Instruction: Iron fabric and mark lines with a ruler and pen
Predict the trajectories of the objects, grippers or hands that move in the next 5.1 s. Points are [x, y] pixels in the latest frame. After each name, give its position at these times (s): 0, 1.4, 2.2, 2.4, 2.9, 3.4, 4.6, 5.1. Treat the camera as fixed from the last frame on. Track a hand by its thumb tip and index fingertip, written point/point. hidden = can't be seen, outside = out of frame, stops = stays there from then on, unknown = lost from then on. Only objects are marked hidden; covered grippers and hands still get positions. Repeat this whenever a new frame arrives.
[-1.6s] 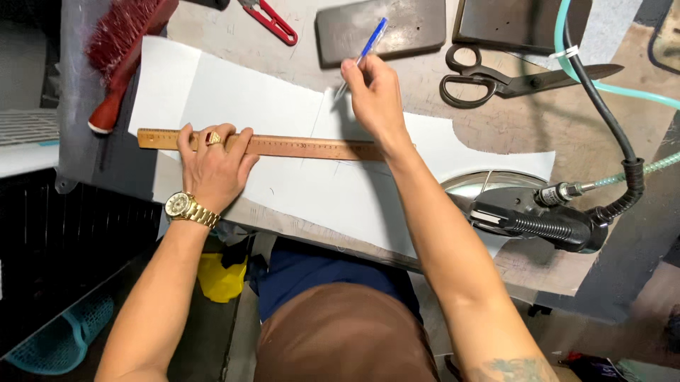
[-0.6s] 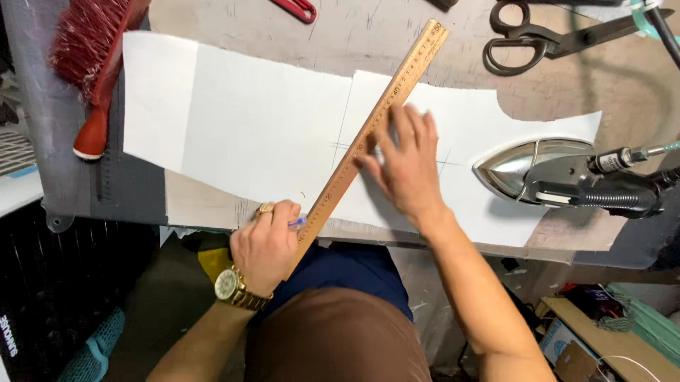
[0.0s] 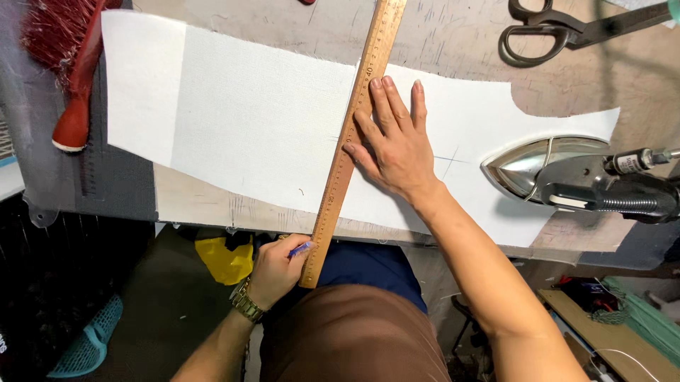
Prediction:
wooden ruler: [351, 133] [350, 135] [352, 132] [353, 129] [353, 134] [352, 131] [352, 157] [314, 157]
blue ballpoint pen: [300, 249] [296, 247] [237, 217] [255, 153] [330, 77] [312, 145] [276, 213] [407, 192]
left hand: [311, 248]/[313, 244] [308, 243]/[308, 244] [247, 210]/[265, 208] [264, 147]/[278, 145] [348, 71]/[350, 65] [331, 131]/[333, 137] [308, 205]/[310, 216] [234, 298]/[234, 297]
right hand: [341, 143]/[353, 112] [344, 138]/[361, 112] [343, 139]/[363, 113] [343, 138]/[360, 110] [345, 138]/[359, 111] [343, 137]/[355, 111] [344, 171]/[349, 148] [398, 219]/[392, 222]

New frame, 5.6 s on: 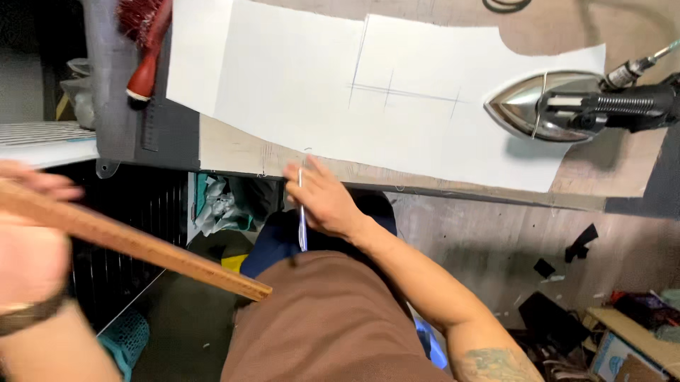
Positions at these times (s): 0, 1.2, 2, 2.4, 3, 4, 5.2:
wooden ruler: [106, 233] [359, 135] [357, 138] [368, 139] [370, 138] [303, 114] [320, 91]
blue ballpoint pen: [302, 212] [393, 160] [369, 199] [412, 174] [394, 184] [412, 228] [381, 103]
left hand: [38, 175]/[65, 175] [347, 170]/[347, 154] [347, 171]/[347, 155] [359, 172]/[358, 157] [363, 171]/[362, 154] [274, 146]/[274, 130] [311, 95]/[314, 80]
right hand: [289, 191]/[288, 182] [379, 147]/[379, 147] [364, 179]/[364, 176] [398, 165]/[397, 162] [379, 171]/[378, 169] [410, 245]/[405, 248] [494, 148]/[498, 137]

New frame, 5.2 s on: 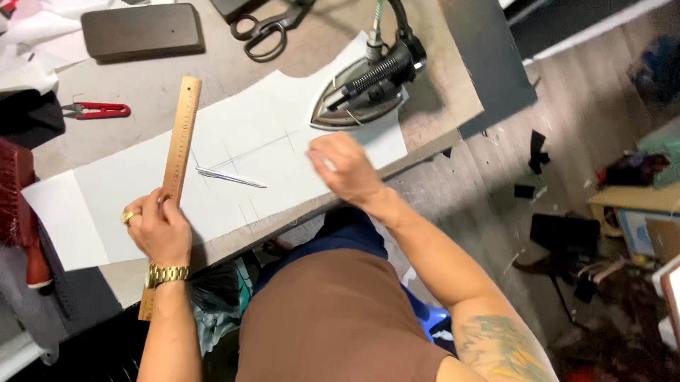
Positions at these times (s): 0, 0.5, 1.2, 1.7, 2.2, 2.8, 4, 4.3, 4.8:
steam iron with black handle: [367, 87] [363, 95] [402, 54] [438, 7] [345, 102] [388, 107] stops
dark brown rectangular pressing block: [141, 31] [141, 31] [312, 107] [363, 81] [278, 183] [275, 185] [288, 179] [306, 146] [317, 75]
left hand: [167, 198]/[162, 186] [201, 72]/[189, 39] [324, 124]/[288, 90] [382, 101]/[355, 83] [302, 189]/[274, 187] [299, 189]/[271, 191] [309, 184]/[281, 183] [322, 156]/[298, 146] [312, 101]/[296, 87]
right hand: [300, 158]/[298, 149] [345, 102]/[344, 75] [387, 26]/[419, 16] outside [337, 115]/[346, 90] [382, 136]/[386, 107] [389, 134]/[395, 104] [392, 129]/[398, 104] [396, 123]/[395, 102]

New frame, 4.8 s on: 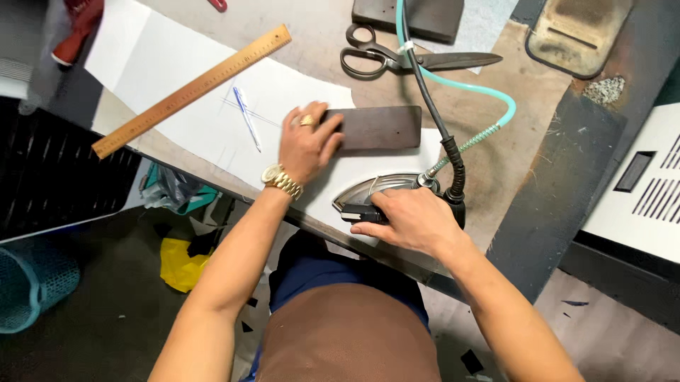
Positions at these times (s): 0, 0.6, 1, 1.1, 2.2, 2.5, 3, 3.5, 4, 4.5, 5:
wooden ruler: [193, 91] [193, 91] [193, 91] [195, 85] [226, 115] [222, 108] [244, 178] [280, 204] [285, 198] stops
blue ballpoint pen: [248, 118] [231, 106] [251, 142] [279, 159] [289, 180] [275, 146] [395, 206] [384, 189] stops
dark brown rectangular pressing block: [370, 128] [391, 102] stops
left hand: [342, 142]/[342, 121] [227, 118]/[217, 122] [216, 130]/[218, 138] [200, 107]/[196, 93] [220, 114]/[219, 103] [210, 110]/[209, 100] [243, 174]/[242, 161] [274, 207]/[271, 189] [277, 204]/[275, 186] stops
right hand: [358, 230]/[385, 213] [279, 166]/[283, 163] [219, 152]/[220, 158] [258, 138]/[260, 140] [272, 163]/[276, 162] [252, 148]/[260, 174] [385, 171]/[381, 176] [365, 163]/[367, 166] stops

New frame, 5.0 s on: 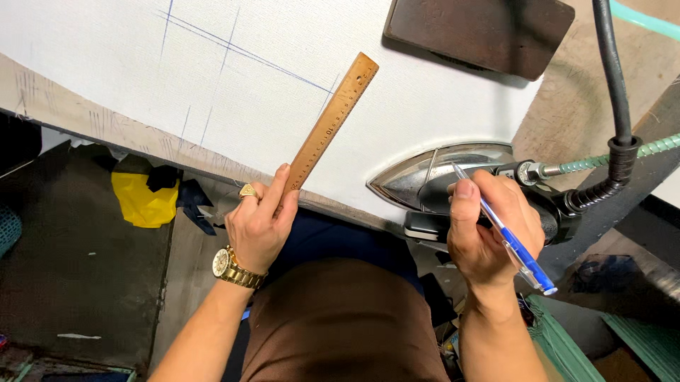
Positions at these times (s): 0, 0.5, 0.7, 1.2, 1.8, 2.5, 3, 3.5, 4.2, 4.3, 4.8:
wooden ruler: [300, 172] [301, 171] [301, 170] [301, 169] [230, 151] [137, 86] [131, 90] [139, 92] outside outside outside
blue ballpoint pen: [504, 228] [503, 230] [504, 232] [502, 232] [498, 228] [494, 214] [494, 213] [494, 212] [325, 125] [244, 69] outside
left hand: [292, 191]/[286, 167] [293, 192]/[287, 169] [293, 192]/[287, 168] [293, 190]/[287, 167] [229, 167]/[215, 150] [135, 110]/[107, 80] [128, 106]/[104, 79] [137, 111]/[112, 83] outside outside outside
right hand: [468, 177]/[465, 184] [468, 178]/[466, 183] [467, 181]/[467, 186] [464, 181]/[466, 185] [463, 181]/[464, 184] [465, 168]/[460, 180] [465, 166]/[454, 186] [467, 170]/[458, 179] [320, 76]/[312, 68] [231, 24]/outside outside

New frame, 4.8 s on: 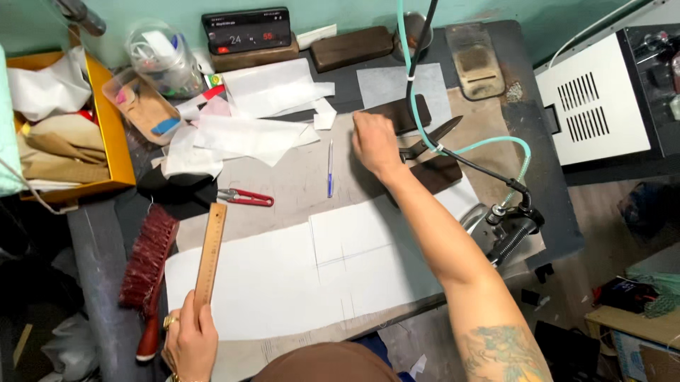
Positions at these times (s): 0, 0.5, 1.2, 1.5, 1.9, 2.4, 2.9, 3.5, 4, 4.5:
wooden ruler: [203, 292] [205, 284] [207, 288] [206, 328] [191, 314] [291, 283] [288, 280] [286, 281] [303, 266] [341, 272]
blue ballpoint pen: [330, 169] [330, 169] [330, 169] [320, 160] [303, 283] [380, 300] [408, 300] [368, 291] [371, 279] [399, 275]
grey interfacing fabric piece: [404, 87] [416, 84] [304, 249] [305, 253] [307, 247] [340, 257] stops
left hand: [205, 306]/[193, 291] [199, 297]/[191, 289] [205, 303]/[195, 291] [207, 346]/[199, 330] [196, 335]/[185, 319] [300, 282]/[305, 273] [295, 278]/[297, 268] [295, 279]/[298, 268] [306, 272]/[305, 258] [341, 280]/[336, 269]
right hand: [359, 139]/[352, 126] [387, 79]/[382, 78] [336, 310]/[338, 283] [319, 175]/[323, 161] [299, 284]/[300, 271] [367, 297]/[370, 294] [399, 292]/[397, 284] [358, 281]/[358, 277] [359, 271]/[357, 272] [387, 272]/[384, 269]

